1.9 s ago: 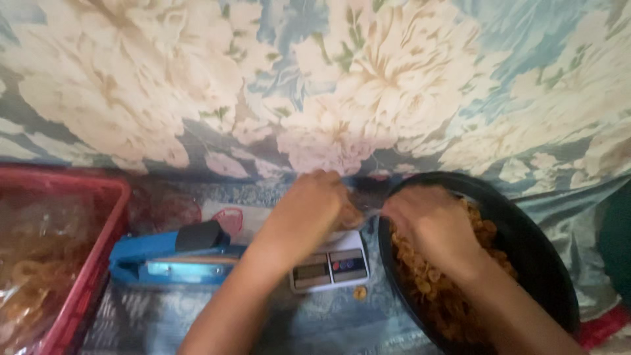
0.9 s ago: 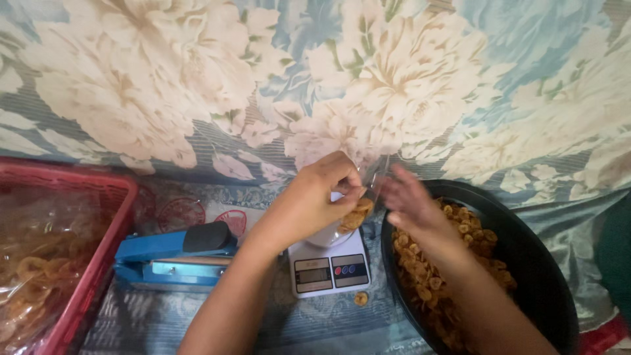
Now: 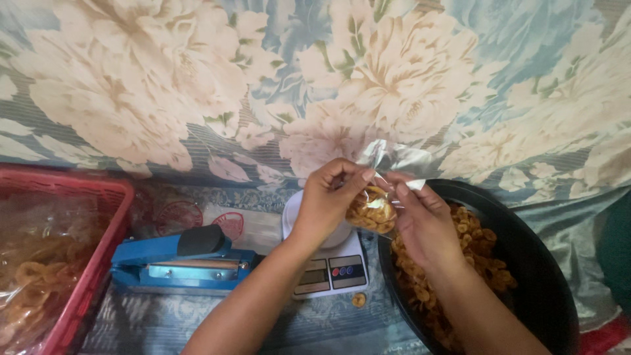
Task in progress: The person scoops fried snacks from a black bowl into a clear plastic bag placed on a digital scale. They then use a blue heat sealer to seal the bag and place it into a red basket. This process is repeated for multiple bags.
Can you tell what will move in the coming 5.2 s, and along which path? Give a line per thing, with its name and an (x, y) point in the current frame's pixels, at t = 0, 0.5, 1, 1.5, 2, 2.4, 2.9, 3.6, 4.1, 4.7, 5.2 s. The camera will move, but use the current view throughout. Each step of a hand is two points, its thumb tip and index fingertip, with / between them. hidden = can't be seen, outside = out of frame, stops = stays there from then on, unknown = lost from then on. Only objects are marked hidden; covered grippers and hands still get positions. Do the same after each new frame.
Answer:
clear plastic snack bag: (383, 191) (388, 191) (409, 184) (398, 198) (392, 191) (373, 179) (248, 233) (224, 257) (203, 278) (204, 279) (192, 241)
left hand: (369, 174)/(368, 179) (392, 202)/(387, 176) (382, 192)/(384, 176) (380, 188)/(379, 183) (376, 182)/(383, 183) (348, 170)/(356, 172) (236, 279)/(231, 259) (196, 299)/(198, 284) (202, 293)/(185, 279) (201, 290)/(178, 275) (199, 290)/(177, 276)
right hand: (407, 190)/(398, 180) (427, 182)/(417, 176) (447, 178)/(435, 170) (420, 190)/(410, 187) (427, 189)/(412, 176) (401, 154)/(387, 154) (239, 209)/(230, 208) (220, 300)/(189, 271) (214, 298)/(182, 262) (239, 216)/(213, 197) (225, 267)/(203, 248)

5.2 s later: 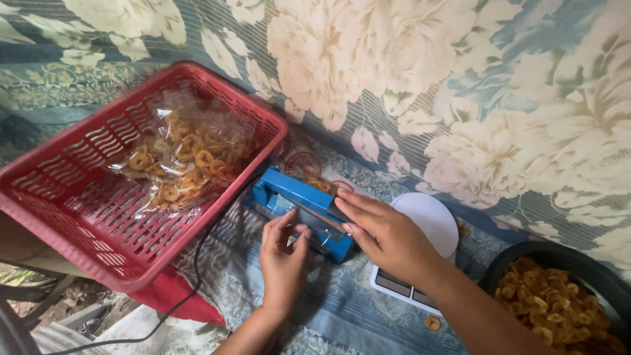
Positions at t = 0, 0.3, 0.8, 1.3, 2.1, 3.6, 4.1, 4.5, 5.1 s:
clear plastic snack bag: (319, 187) (319, 189) (321, 190) (322, 189) (318, 217) (322, 195) (321, 194) (320, 193) (315, 188)
left hand: (308, 232)/(296, 211) (306, 233)/(294, 211) (307, 233)/(300, 221) (304, 233)/(303, 224) (302, 223)/(307, 215) (303, 220)/(308, 230) (310, 225)/(315, 233) stops
right hand: (348, 229)/(337, 202) (350, 235)/(340, 208) (351, 234)/(341, 207) (351, 235)/(340, 208) (351, 220)/(330, 193) (348, 239)/(338, 214) (349, 242)/(337, 213) (356, 237)/(337, 208) (340, 225)/(326, 197)

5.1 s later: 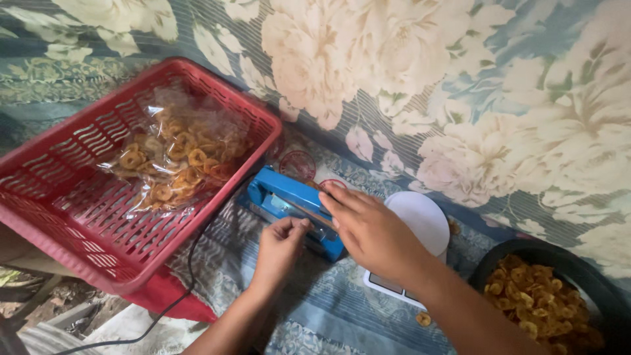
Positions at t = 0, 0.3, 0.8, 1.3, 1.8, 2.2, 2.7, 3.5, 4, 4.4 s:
clear plastic snack bag: (312, 187) (312, 192) (313, 191) (315, 192) (314, 191) (324, 228) (424, 253) (471, 259) (445, 244) (331, 233)
left hand: (305, 222)/(311, 230) (305, 221)/(312, 230) (305, 223)/(310, 233) (309, 226)/(312, 236) (309, 226)/(314, 234) (316, 217)/(322, 227) (429, 234)/(426, 242) (465, 248)/(479, 243) (433, 237)/(438, 224) (310, 250)/(310, 227)
right hand: (337, 225)/(323, 197) (337, 233)/(327, 205) (338, 235)/(328, 207) (337, 235)/(329, 205) (339, 238)/(330, 205) (370, 210)/(354, 174) (410, 262)/(420, 216) (463, 254)/(451, 236) (470, 223)/(455, 213) (338, 228)/(329, 204)

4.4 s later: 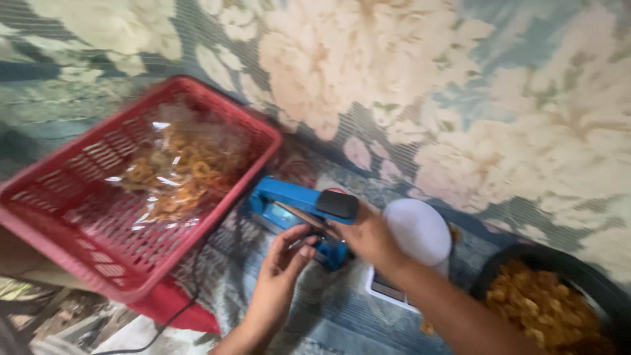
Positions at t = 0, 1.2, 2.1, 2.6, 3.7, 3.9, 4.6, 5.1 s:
clear plastic snack bag: (327, 235) (309, 199) (304, 199) (306, 199) (311, 198) (309, 197) (450, 250) (450, 262)
blue heat sealer: (304, 216) (290, 216) (289, 219) (291, 218) (295, 217) (296, 218) (301, 212) (301, 212)
left hand: (308, 251)/(307, 230) (297, 232)/(287, 218) (294, 233)/(279, 220) (273, 228)/(287, 236) (294, 229)/(300, 241) (297, 225)/(305, 235) (448, 224)/(452, 236) (447, 248)/(456, 240)
right hand: (334, 230)/(325, 207) (333, 231)/(324, 203) (334, 240)/(324, 215) (334, 239)/(325, 215) (338, 237)/(327, 212) (338, 234)/(328, 206) (424, 255)/(422, 234) (449, 257)/(436, 242)

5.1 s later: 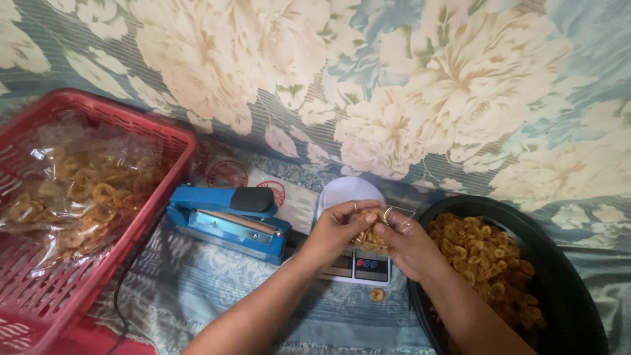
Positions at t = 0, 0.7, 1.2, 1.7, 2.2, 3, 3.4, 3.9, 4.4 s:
clear plastic snack bag: (379, 229) (381, 223) (117, 160) hidden hidden hidden hidden hidden hidden
clear plastic snack bag: hidden hidden hidden hidden hidden (435, 190) (456, 201) (444, 197) (452, 214)
left hand: (371, 217)/(379, 207) (369, 214)/(378, 210) (137, 173)/(122, 157) (273, 152)/(263, 129) (326, 151)/(326, 130) (393, 171)/(394, 165) (437, 182)/(416, 197) (445, 212)/(423, 207) (441, 217)/(444, 213)
right hand: (378, 225)/(366, 214) (372, 235)/(362, 221) (489, 210)/(481, 199) (397, 245)/(389, 235) (306, 224)/(298, 220) (475, 182)/(467, 177) (497, 190)/(491, 188) (441, 207)/(455, 193) (471, 221)/(467, 203)

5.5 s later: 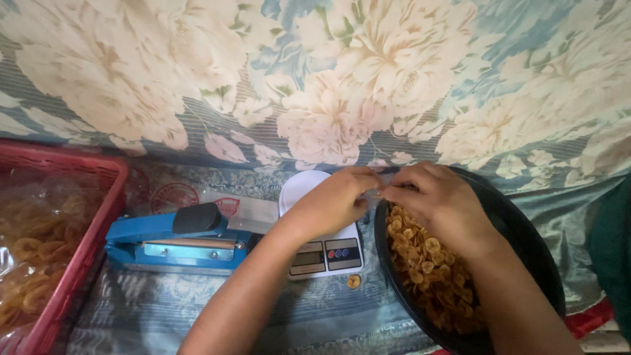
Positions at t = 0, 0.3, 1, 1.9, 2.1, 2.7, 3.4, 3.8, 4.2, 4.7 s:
clear plastic snack bag: (377, 192) (376, 174) (374, 181) (367, 178) (371, 185) (370, 186) (374, 192) (358, 176) (361, 180) (359, 187)
left hand: (366, 204)/(381, 191) (360, 190)/(377, 178) (353, 203)/(377, 183) (343, 191)/(365, 173) (346, 200)/(372, 181) (349, 200)/(371, 182) (350, 206)/(375, 187) (336, 190)/(358, 169) (338, 196)/(362, 178) (340, 194)/(359, 175)
right hand: (403, 206)/(384, 191) (401, 201)/(388, 182) (434, 251)/(437, 246) (431, 205)/(428, 197) (431, 224)/(428, 215) (397, 203)/(384, 189) (415, 200)/(410, 190) (423, 204)/(420, 192) (428, 212)/(430, 208) (413, 185)/(407, 171)

